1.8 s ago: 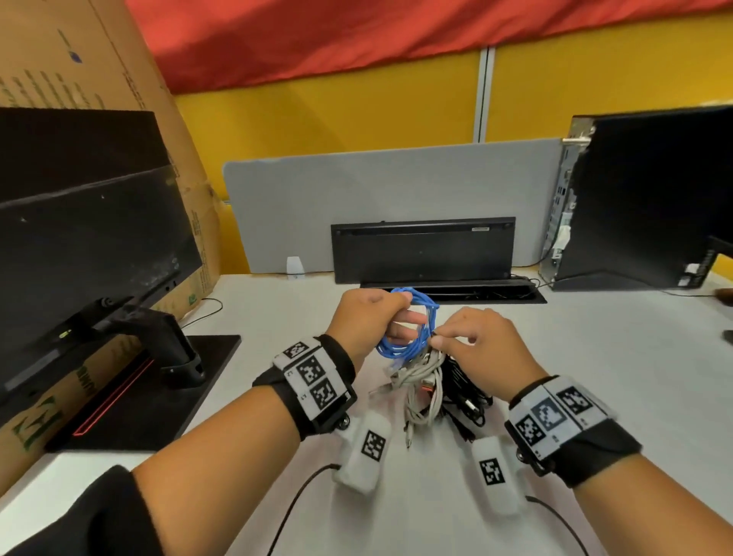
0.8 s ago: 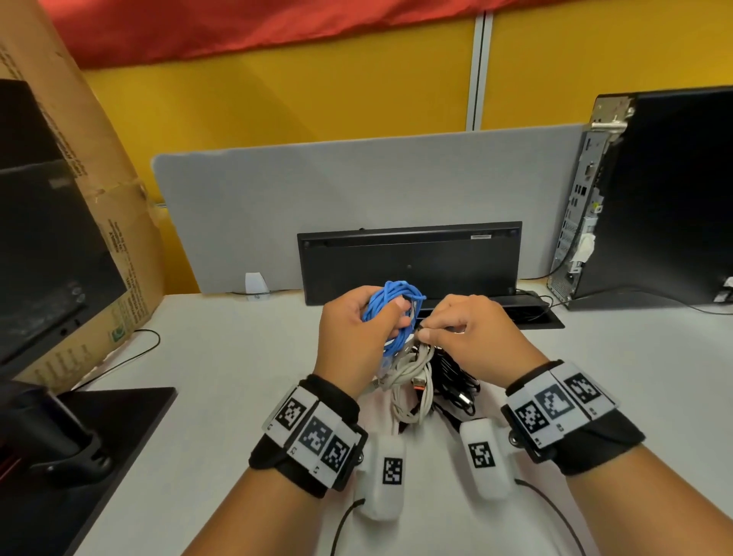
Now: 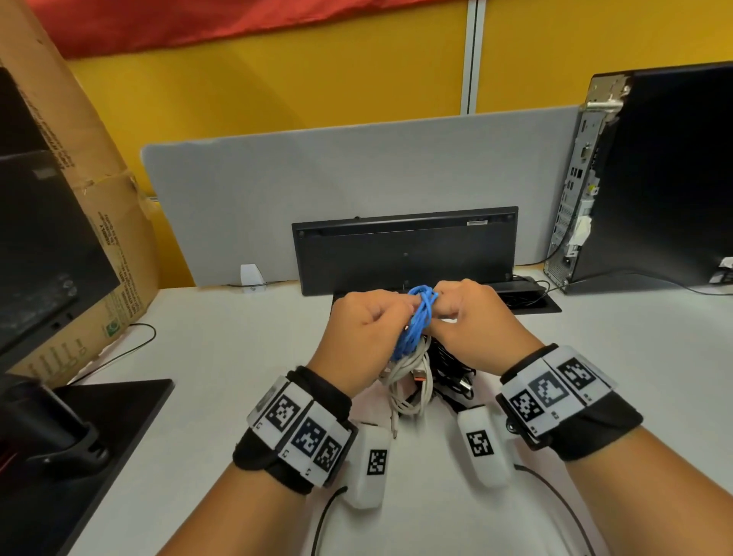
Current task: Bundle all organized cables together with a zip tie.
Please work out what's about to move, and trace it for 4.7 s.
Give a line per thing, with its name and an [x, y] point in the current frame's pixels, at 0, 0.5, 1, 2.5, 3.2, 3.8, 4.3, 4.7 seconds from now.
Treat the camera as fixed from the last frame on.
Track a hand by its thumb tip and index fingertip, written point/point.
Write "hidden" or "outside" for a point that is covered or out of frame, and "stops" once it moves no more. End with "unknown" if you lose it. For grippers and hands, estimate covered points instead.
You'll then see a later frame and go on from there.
coiled blue cable: [416, 321] [404, 324] [404, 325] [385, 341] [383, 339] [392, 351] [388, 346] [387, 347]
coiled grey cable: [407, 378] [402, 379] [406, 377] [413, 368] [388, 377] [408, 385] [399, 383] [398, 384]
coiled black cable: [450, 374] [444, 372] [445, 370] [452, 343] [429, 359] [444, 357] stops
thin black zip tie: hidden [401, 293] [399, 289] [405, 299] [406, 294] [416, 296] stops
left hand: [404, 302]/[428, 311] [399, 313]/[408, 309] [398, 308]/[402, 316] [383, 296]/[385, 308] [389, 290]/[396, 296] [402, 297]/[408, 306] [402, 291]/[415, 297] [404, 291]/[416, 300]
right hand: [419, 318]/[406, 324] [406, 321]/[396, 322] [409, 320]/[400, 317] [429, 277]/[417, 284] [423, 287]/[413, 281] [431, 289]/[416, 281] [437, 283]/[424, 274] [432, 287]/[421, 278]

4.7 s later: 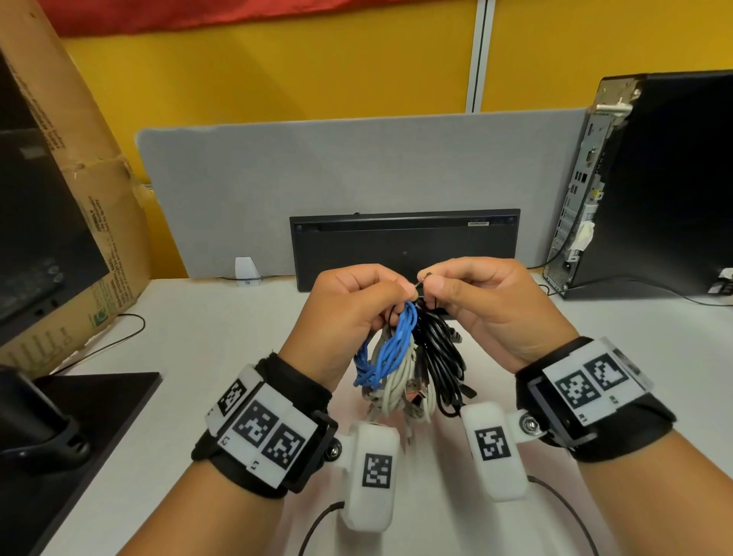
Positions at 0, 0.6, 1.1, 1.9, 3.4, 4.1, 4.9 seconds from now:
coiled blue cable: [386, 346] [384, 345] [383, 346] [384, 349] [390, 357] [394, 358] [417, 344]
coiled grey cable: [396, 385] [393, 383] [392, 384] [393, 387] [392, 392] [384, 397] [400, 388]
coiled black cable: [440, 358] [437, 359] [435, 360] [435, 362] [437, 374] [427, 382] [441, 383]
thin black zip tie: [418, 289] [417, 291] [416, 292] [416, 295] [421, 305] [424, 316] [436, 312]
left hand: [405, 289]/[417, 299] [399, 290]/[413, 300] [400, 290]/[413, 303] [401, 292]/[413, 304] [413, 298]/[421, 297] [415, 307]/[420, 313] [423, 320]/[426, 326]
right hand: [434, 286]/[423, 276] [428, 288]/[424, 274] [429, 290]/[424, 278] [429, 294]/[420, 281] [425, 310]/[427, 295] [429, 308]/[431, 334] [447, 283]/[464, 298]

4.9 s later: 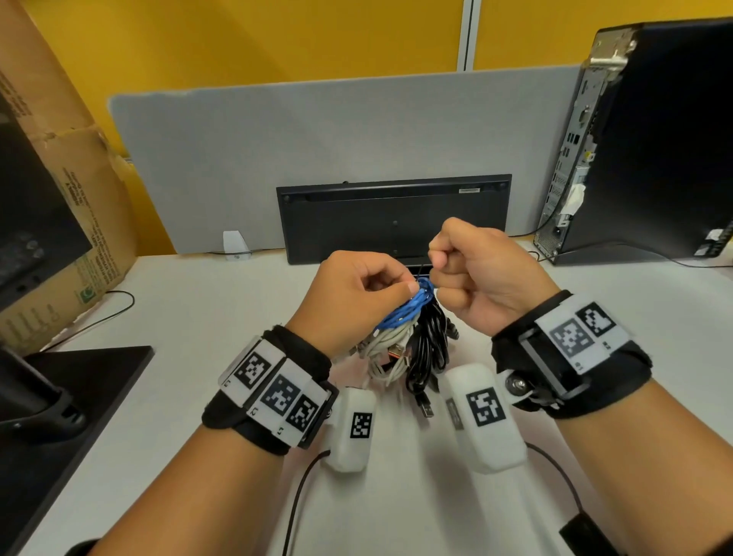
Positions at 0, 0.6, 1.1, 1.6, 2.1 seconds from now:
coiled blue cable: [405, 307] [406, 326] [411, 331] [419, 338] [420, 339]
coiled grey cable: [388, 350] [398, 365] [406, 369] [414, 373] [415, 375]
coiled black cable: [428, 344] [441, 349] [449, 351] [458, 353] [458, 353]
thin black zip tie: [424, 275] [424, 281] [430, 283] [437, 291] [438, 290]
left hand: [411, 283]/[414, 289] [413, 298]/[416, 306] [417, 299]/[419, 306] [431, 309]/[434, 308] [433, 306]/[435, 306]
right hand: [435, 246]/[450, 258] [432, 245]/[451, 257] [447, 254]/[448, 280] [441, 267]/[457, 287] [444, 262]/[460, 284]

